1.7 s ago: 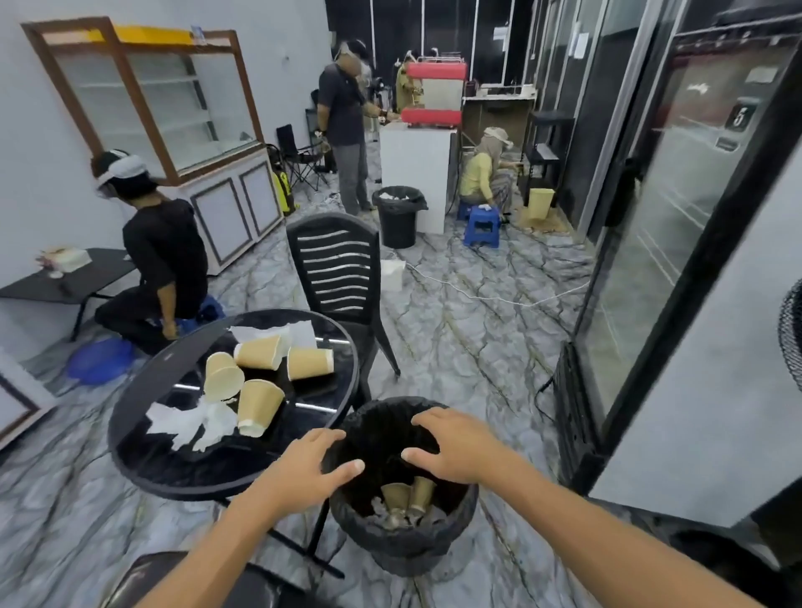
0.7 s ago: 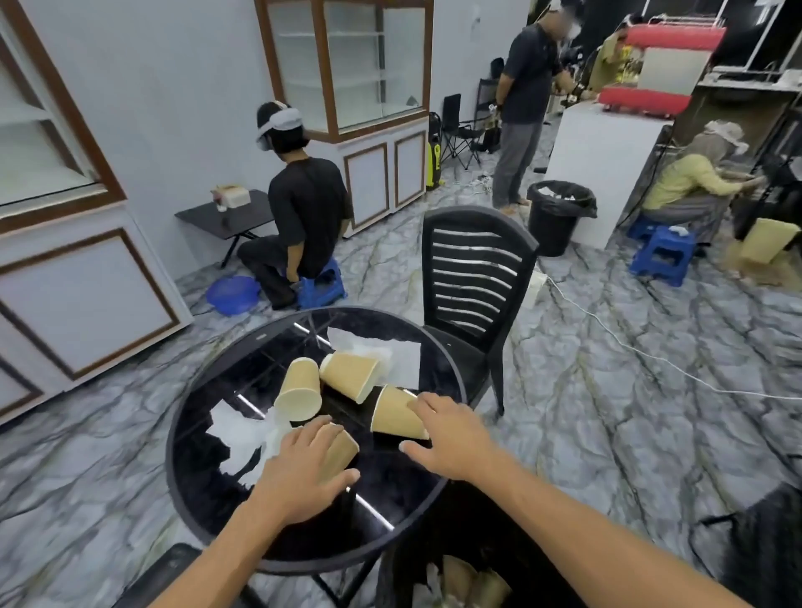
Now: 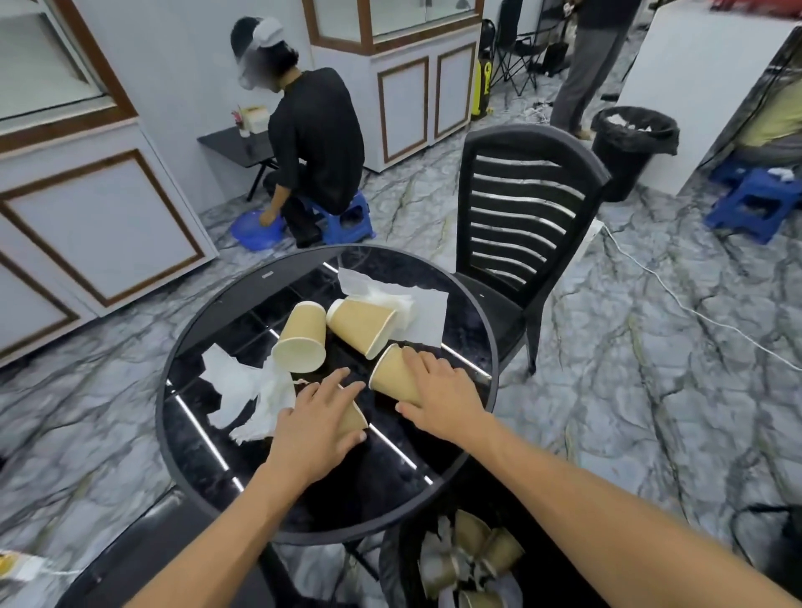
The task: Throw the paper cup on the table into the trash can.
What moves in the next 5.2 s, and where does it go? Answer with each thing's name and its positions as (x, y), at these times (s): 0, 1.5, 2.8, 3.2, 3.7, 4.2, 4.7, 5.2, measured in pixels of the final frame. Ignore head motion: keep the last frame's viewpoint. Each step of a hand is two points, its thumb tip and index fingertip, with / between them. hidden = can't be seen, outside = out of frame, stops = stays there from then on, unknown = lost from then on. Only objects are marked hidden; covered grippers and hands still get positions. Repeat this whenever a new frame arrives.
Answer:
brown paper cup: (348, 416) (487, 489) outside stops
brown paper cup: (395, 375) (537, 478) (510, 586) stops
brown paper cup: (302, 337) (302, 337) (302, 337) (302, 337) (302, 337) (302, 337) (302, 337) (309, 320)
left hand: (367, 433)/(364, 377) (544, 548)/(520, 453) (519, 584)/(494, 514) (555, 546)/(525, 467) (462, 457)/(429, 391) (378, 398)/(353, 348) (354, 368)/(337, 331) (335, 346)/(318, 319)
right hand: (396, 405)/(408, 348) (576, 542)/(596, 476) (537, 570)/(554, 518) (563, 495)/(574, 444) (491, 418)/(502, 371) (399, 374)/(414, 339) (375, 352)/(391, 315) (353, 348)/(373, 316)

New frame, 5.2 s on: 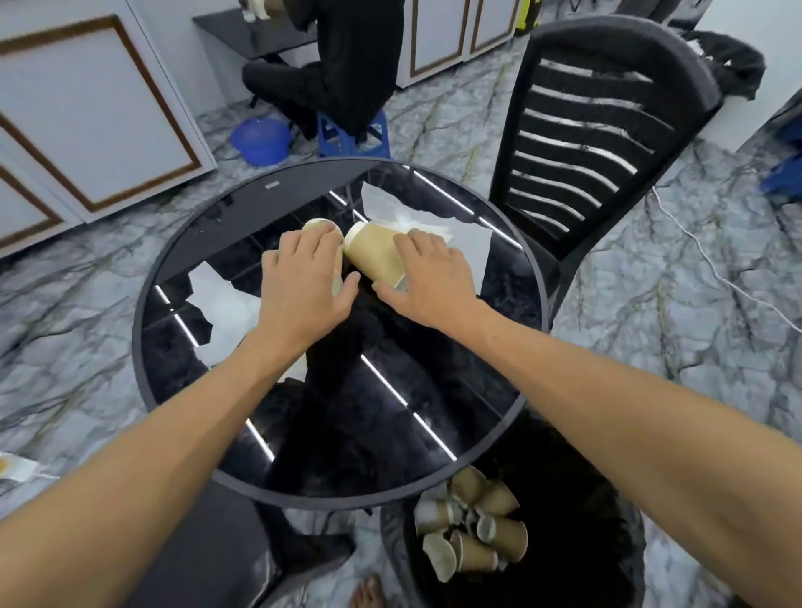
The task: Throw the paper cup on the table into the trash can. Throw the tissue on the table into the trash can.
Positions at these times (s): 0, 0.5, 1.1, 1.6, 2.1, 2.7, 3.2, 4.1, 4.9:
brown paper cup: (323, 244) (322, 247) (378, 277) (514, 362) (497, 409) (453, 498) stops
brown paper cup: (375, 252) (371, 255) (460, 285) (563, 404) (550, 432) (491, 501) stops
torn white tissue: (233, 320) (233, 320) (233, 320) (233, 320) (233, 320) (233, 320) (233, 320) (233, 320) (277, 309)
crumpled white tissue: (432, 234) (432, 234) (432, 234) (432, 234) (432, 234) (432, 234) (432, 234) (432, 234) (416, 240)
left hand: (356, 280)/(336, 244) (347, 277)/(342, 246) (421, 320)/(418, 272) (620, 472)/(622, 416) (601, 524)/(596, 465) (574, 518)/(561, 455) (578, 503)/(563, 438) (298, 325)/(289, 286) (309, 298)/(290, 264)
right hand: (377, 284)/(403, 247) (377, 289)/(396, 245) (482, 331)/(507, 280) (651, 506)/(667, 448) (643, 535)/(662, 479) (607, 526)/(623, 468) (607, 503)/(617, 452) (411, 306)/(436, 273) (389, 248)/(415, 213)

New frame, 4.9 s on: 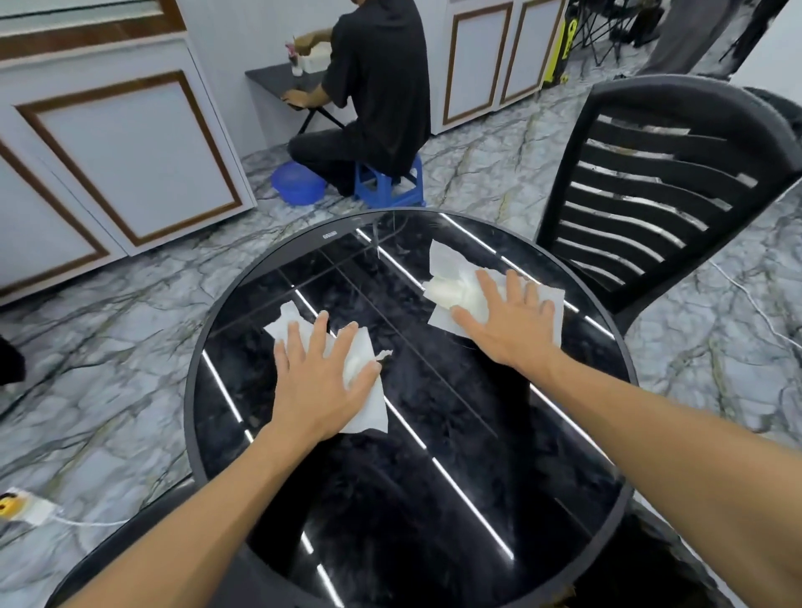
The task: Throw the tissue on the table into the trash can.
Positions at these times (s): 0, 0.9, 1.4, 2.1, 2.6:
torn white tissue: (336, 370) (369, 365) (381, 398) (513, 488) outside
crumpled white tissue: (482, 298) (458, 329) (474, 365) (584, 426) (675, 527)
left hand: (375, 362)/(352, 322) (397, 359)/(381, 328) (397, 394)/(395, 359) (526, 473)/(532, 444) outside/(681, 558)
right hand: (457, 308)/(482, 270) (444, 343)/(448, 326) (479, 382)/(477, 361) (610, 467)/(604, 464) (719, 590)/(710, 578)

